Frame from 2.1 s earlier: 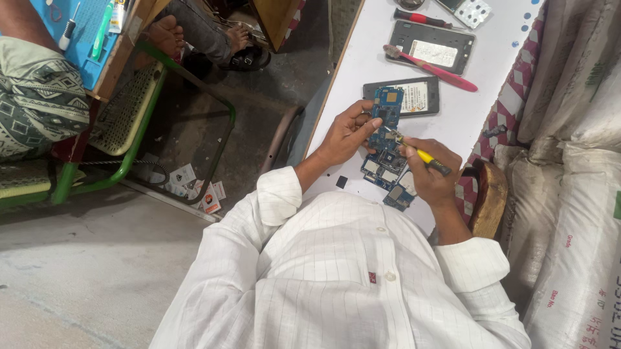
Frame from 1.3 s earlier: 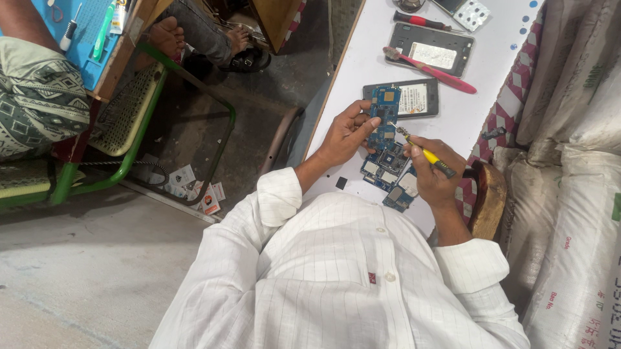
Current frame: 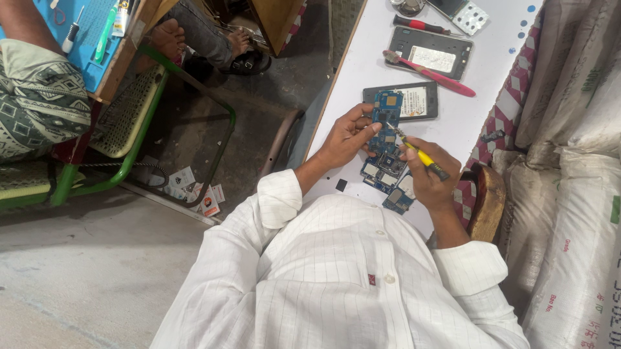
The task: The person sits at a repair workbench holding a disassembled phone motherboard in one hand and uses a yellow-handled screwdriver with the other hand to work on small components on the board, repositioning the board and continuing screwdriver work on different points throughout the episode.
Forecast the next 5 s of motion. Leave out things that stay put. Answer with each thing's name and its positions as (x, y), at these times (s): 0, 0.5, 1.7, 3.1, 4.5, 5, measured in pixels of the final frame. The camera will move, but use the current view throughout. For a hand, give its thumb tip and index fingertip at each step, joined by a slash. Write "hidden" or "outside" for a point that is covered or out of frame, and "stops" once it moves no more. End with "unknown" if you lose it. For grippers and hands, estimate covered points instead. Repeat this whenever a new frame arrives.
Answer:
blue phone motherboard: (385, 123) (385, 124) (386, 124) (389, 128) (395, 141) (397, 146)
left hand: (377, 126)/(381, 109) (377, 126)/(383, 111) (378, 125)/(385, 112) (380, 129)/(388, 116) (382, 136)/(392, 125) (390, 142)/(397, 131)

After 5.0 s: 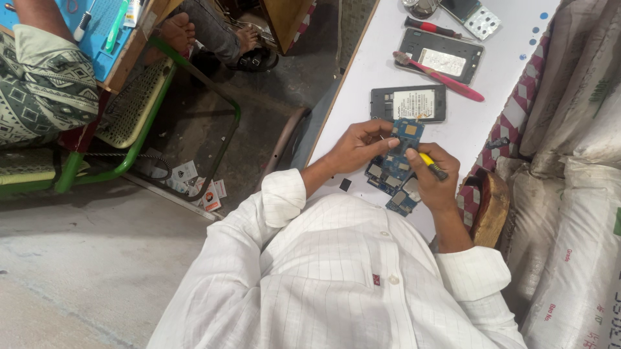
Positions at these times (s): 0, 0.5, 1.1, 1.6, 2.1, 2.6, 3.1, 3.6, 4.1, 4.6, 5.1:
left hand: (395, 144)/(402, 134) (386, 146)/(388, 142) (385, 142)/(392, 134) (384, 140)/(389, 136) (386, 139)/(388, 137) (385, 139)/(386, 136) (385, 137)/(387, 135) (385, 136)/(388, 133) stops
right hand: (411, 153)/(409, 152) (401, 158)/(401, 161) (402, 156)/(401, 161) (404, 153)/(403, 154) (394, 161)/(398, 164) (398, 158)/(400, 165) (399, 159)/(399, 161) stops

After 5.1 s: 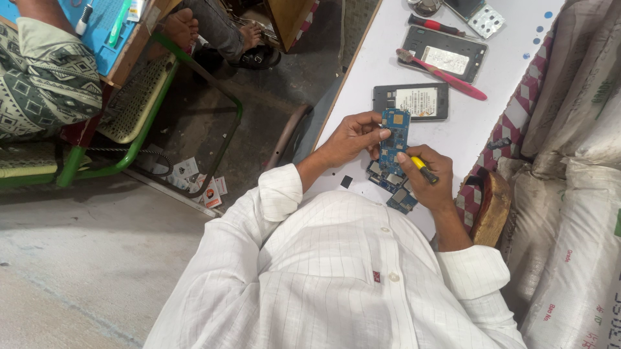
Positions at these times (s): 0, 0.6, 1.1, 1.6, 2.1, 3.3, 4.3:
yellow-handled screwdriver: (413, 159) (413, 160) (430, 158) (426, 166) (422, 162) (431, 163) (434, 162)
right hand: (401, 156)/(400, 157) (401, 156)/(397, 157) (421, 154)/(417, 144) (419, 162)/(413, 148) (415, 159)/(411, 146) (423, 155)/(415, 147) (427, 155)/(418, 147)

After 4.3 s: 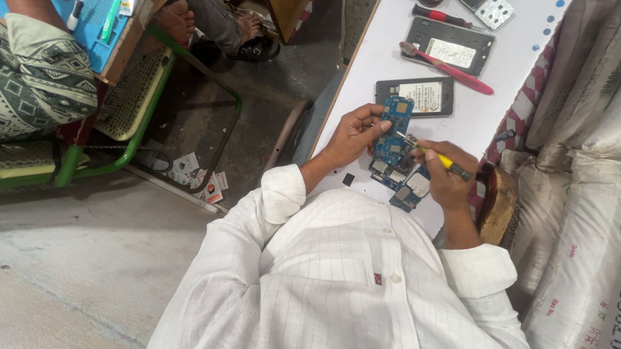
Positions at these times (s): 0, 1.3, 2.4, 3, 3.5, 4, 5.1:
yellow-handled screwdriver: (438, 157) (423, 160) (438, 154) (429, 157) (425, 159) (426, 158) (436, 154)
right hand: (430, 150)/(421, 142) (416, 155)/(409, 145) (433, 149)/(425, 142) (420, 152)/(415, 142) (418, 153)/(412, 143) (420, 153)/(413, 143) (430, 148)/(422, 141)

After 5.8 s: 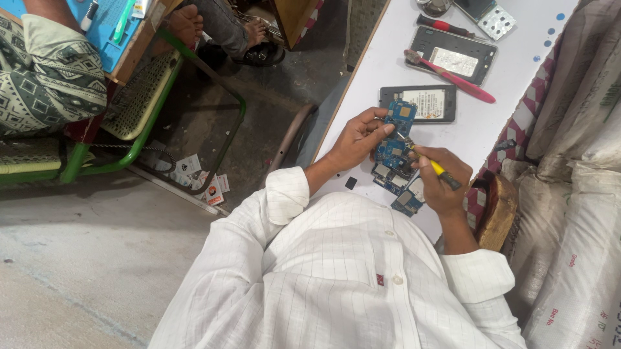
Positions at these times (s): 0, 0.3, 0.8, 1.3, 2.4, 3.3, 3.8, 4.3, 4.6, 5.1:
blue phone motherboard: (396, 134) (397, 135) (397, 134) (399, 140) (407, 142) stops
yellow-handled screwdriver: (431, 163) (431, 164) (452, 155) (425, 157) (433, 158) stops
left hand: (389, 129)/(395, 118) (390, 129)/(395, 118) (389, 128)/(396, 118) (391, 135)/(400, 122) (394, 138)/(396, 137) (394, 137)/(392, 142) (394, 137)/(399, 134) (394, 136)/(403, 130) stops
right hand: (424, 158)/(417, 148) (423, 158)/(416, 149) (443, 152)/(438, 141) (414, 153)/(412, 144) (419, 153)/(415, 151) stops

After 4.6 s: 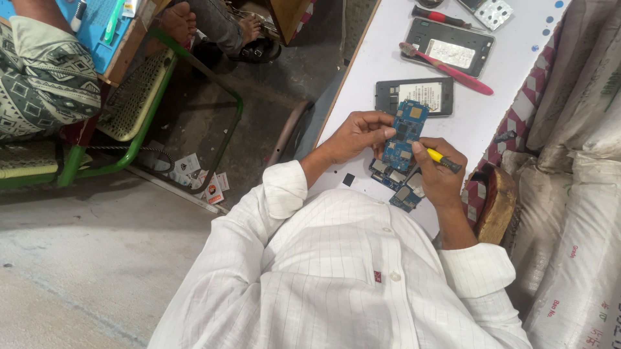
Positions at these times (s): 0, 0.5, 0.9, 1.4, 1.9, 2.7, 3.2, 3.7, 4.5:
blue phone motherboard: (405, 136) (404, 136) (403, 135) (399, 131) (398, 123) stops
left hand: (392, 132)/(401, 127) (391, 131)/(402, 126) (391, 130)/(401, 127) (388, 122)/(396, 124) (388, 119)/(393, 119) stops

